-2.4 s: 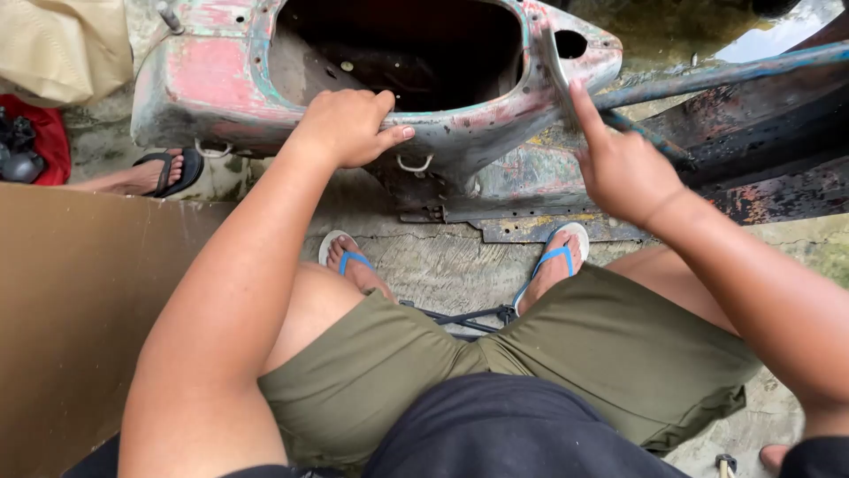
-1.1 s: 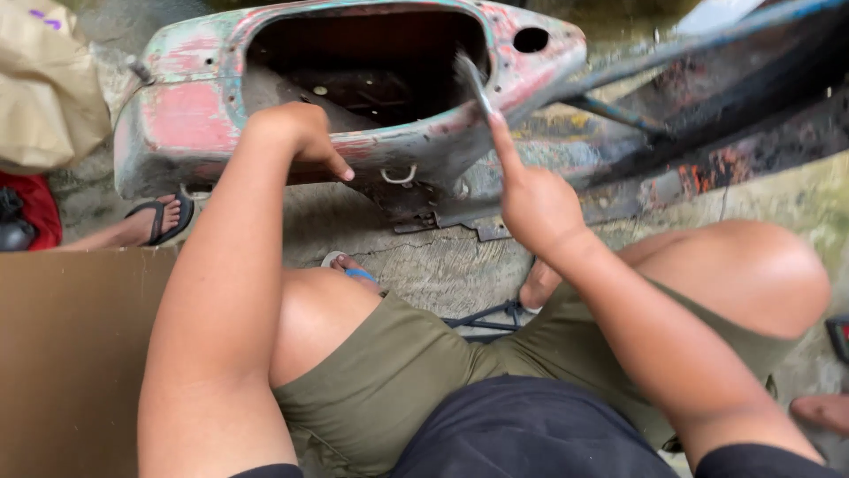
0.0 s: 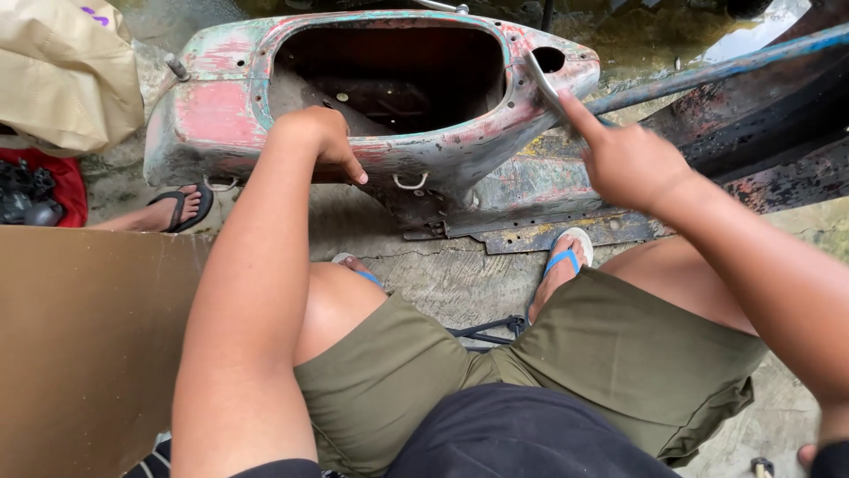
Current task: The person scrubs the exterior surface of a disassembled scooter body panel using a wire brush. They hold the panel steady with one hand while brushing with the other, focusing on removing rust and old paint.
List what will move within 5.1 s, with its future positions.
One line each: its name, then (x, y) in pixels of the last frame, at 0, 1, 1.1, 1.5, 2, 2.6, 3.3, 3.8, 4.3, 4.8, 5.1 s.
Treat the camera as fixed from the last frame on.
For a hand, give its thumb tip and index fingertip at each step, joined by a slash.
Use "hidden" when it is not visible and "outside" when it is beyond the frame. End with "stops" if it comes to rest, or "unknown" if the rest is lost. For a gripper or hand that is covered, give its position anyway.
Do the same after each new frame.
wire brush: (557, 101) (558, 62) (581, 90) (527, 2) (543, 33) (532, 52) (531, 67) (528, 60) (530, 65) (533, 38) (550, 92)
left hand: (363, 184)/(334, 160) (361, 184)/(335, 162) (363, 184)/(334, 166) (362, 183)/(333, 162) (362, 185)/(335, 164) (361, 189)/(343, 153) (360, 190)/(342, 158) (366, 180)/(348, 156) (367, 179)/(351, 152) (369, 183)/(353, 156) (370, 183)/(357, 157)
right hand: (587, 155)/(563, 92) (582, 109)/(561, 53) (605, 142)/(586, 80) (553, 47)/outside (559, 65)/(546, 7) (561, 105)/(540, 49) (561, 124)/(542, 65) (558, 121)/(541, 60) (559, 122)/(543, 61) (555, 100)/(543, 39) (592, 138)/(562, 85)

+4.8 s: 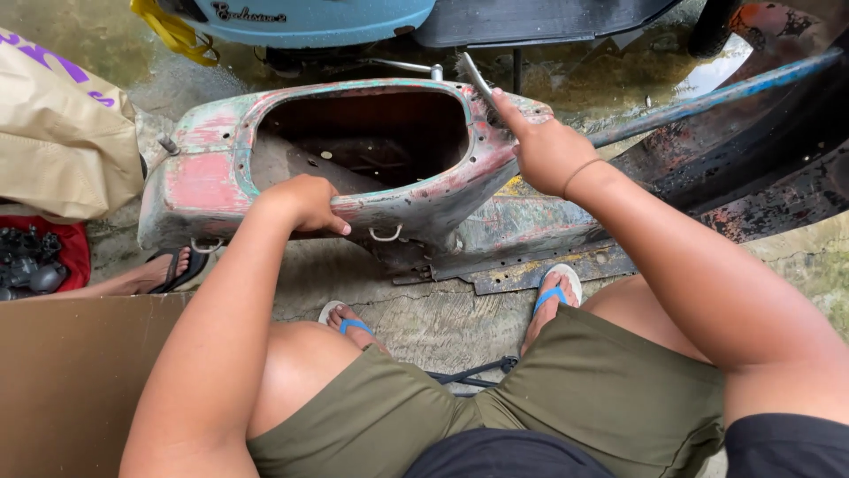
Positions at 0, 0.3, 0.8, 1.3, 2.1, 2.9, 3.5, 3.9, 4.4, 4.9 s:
wire brush: (490, 98) (508, 146) (488, 131) (500, 129) (513, 118) (502, 111) (515, 128) (510, 115) stops
right hand: (515, 151)/(499, 98) (550, 185)/(519, 138) (537, 173)/(503, 131) (540, 173)/(511, 128) (550, 167)/(525, 119) (545, 159)/(514, 113) (559, 175)/(528, 128) (547, 167)/(522, 120) (545, 166)/(517, 113) (543, 166)/(520, 112)

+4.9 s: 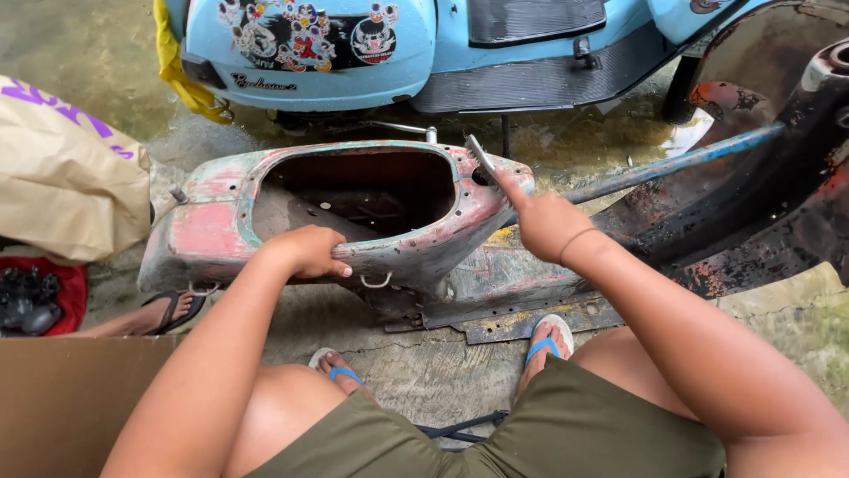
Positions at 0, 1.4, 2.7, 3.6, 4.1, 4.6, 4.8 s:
wire brush: (491, 171) (494, 161) (492, 183) (477, 182) (455, 184) (446, 201) (458, 183)
right hand: (523, 221)/(501, 173) (513, 213)/(501, 160) (528, 234)/(501, 187) (512, 234)/(485, 189) (496, 233)/(465, 192) (495, 249)/(459, 209) (504, 233)/(473, 194)

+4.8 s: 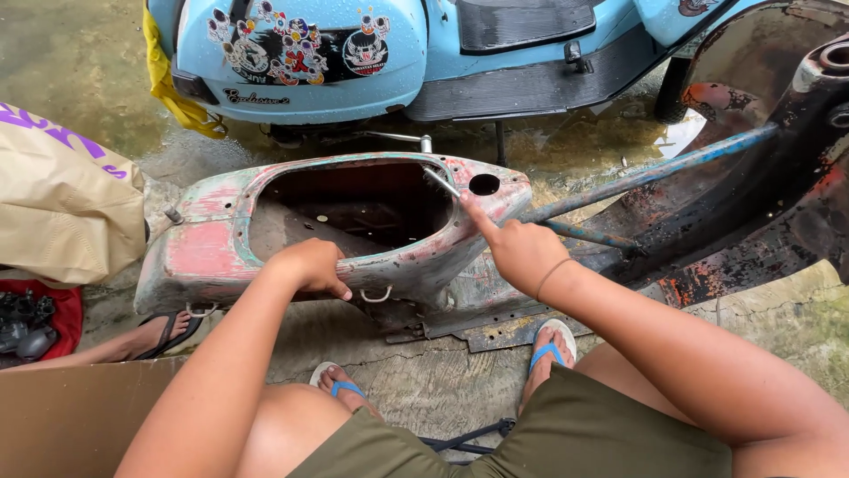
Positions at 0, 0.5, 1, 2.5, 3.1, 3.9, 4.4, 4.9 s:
wire brush: (456, 194) (490, 175) (494, 181) (496, 176) (484, 185) (486, 176) (482, 177) (472, 189)
right hand: (505, 243)/(471, 204) (532, 225)/(501, 181) (536, 233)/(505, 189) (529, 226)/(505, 184) (521, 237)/(496, 193) (523, 227)/(495, 180) (524, 233)/(491, 179) (514, 245)/(481, 189)

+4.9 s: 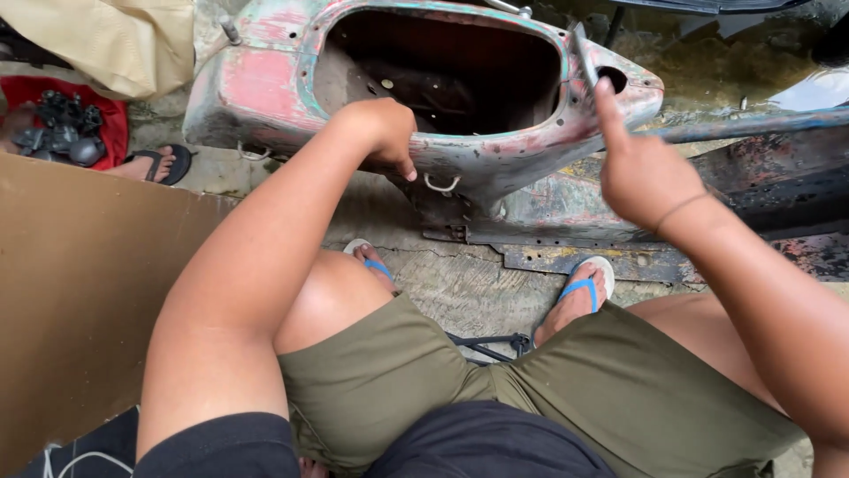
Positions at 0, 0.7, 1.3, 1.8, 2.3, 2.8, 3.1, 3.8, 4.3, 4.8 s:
wire brush: (593, 80) (566, 98) (601, 66) (599, 59) (586, 77) (579, 82) (580, 103) (585, 91) (592, 99) (604, 106)
right hand: (619, 163)/(602, 83) (601, 177)/(578, 113) (627, 149)/(609, 72) (622, 143)/(609, 72) (610, 162)/(592, 89) (609, 164)/(588, 98) (602, 186)/(587, 122) (610, 181)/(588, 101) (601, 182)/(599, 111) (610, 188)/(612, 118)

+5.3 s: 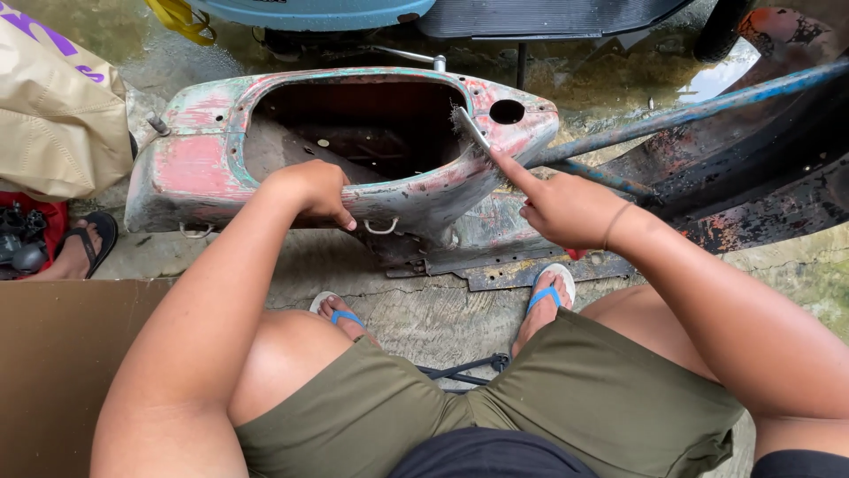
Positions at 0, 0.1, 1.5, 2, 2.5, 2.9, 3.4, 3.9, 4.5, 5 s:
wire brush: (486, 146) (499, 129) (599, 139) (590, 110) (584, 108) (594, 147) (594, 121) (591, 120) (590, 117) (583, 107)
left hand: (356, 232)/(347, 197) (356, 231)/(346, 197) (275, 160)/(234, 106) (268, 162)/(242, 109) (256, 158)/(222, 106) (251, 152)/(183, 92) (258, 151)/(210, 100) stops
right hand: (526, 204)/(501, 153) (537, 183)/(513, 137) (604, 163)/(602, 118) (592, 136)/(595, 90) (583, 134)/(592, 82) (596, 175)/(599, 127) (592, 146)/(600, 95) (588, 143)/(601, 94) (588, 145)/(595, 92) (585, 138)/(589, 84)

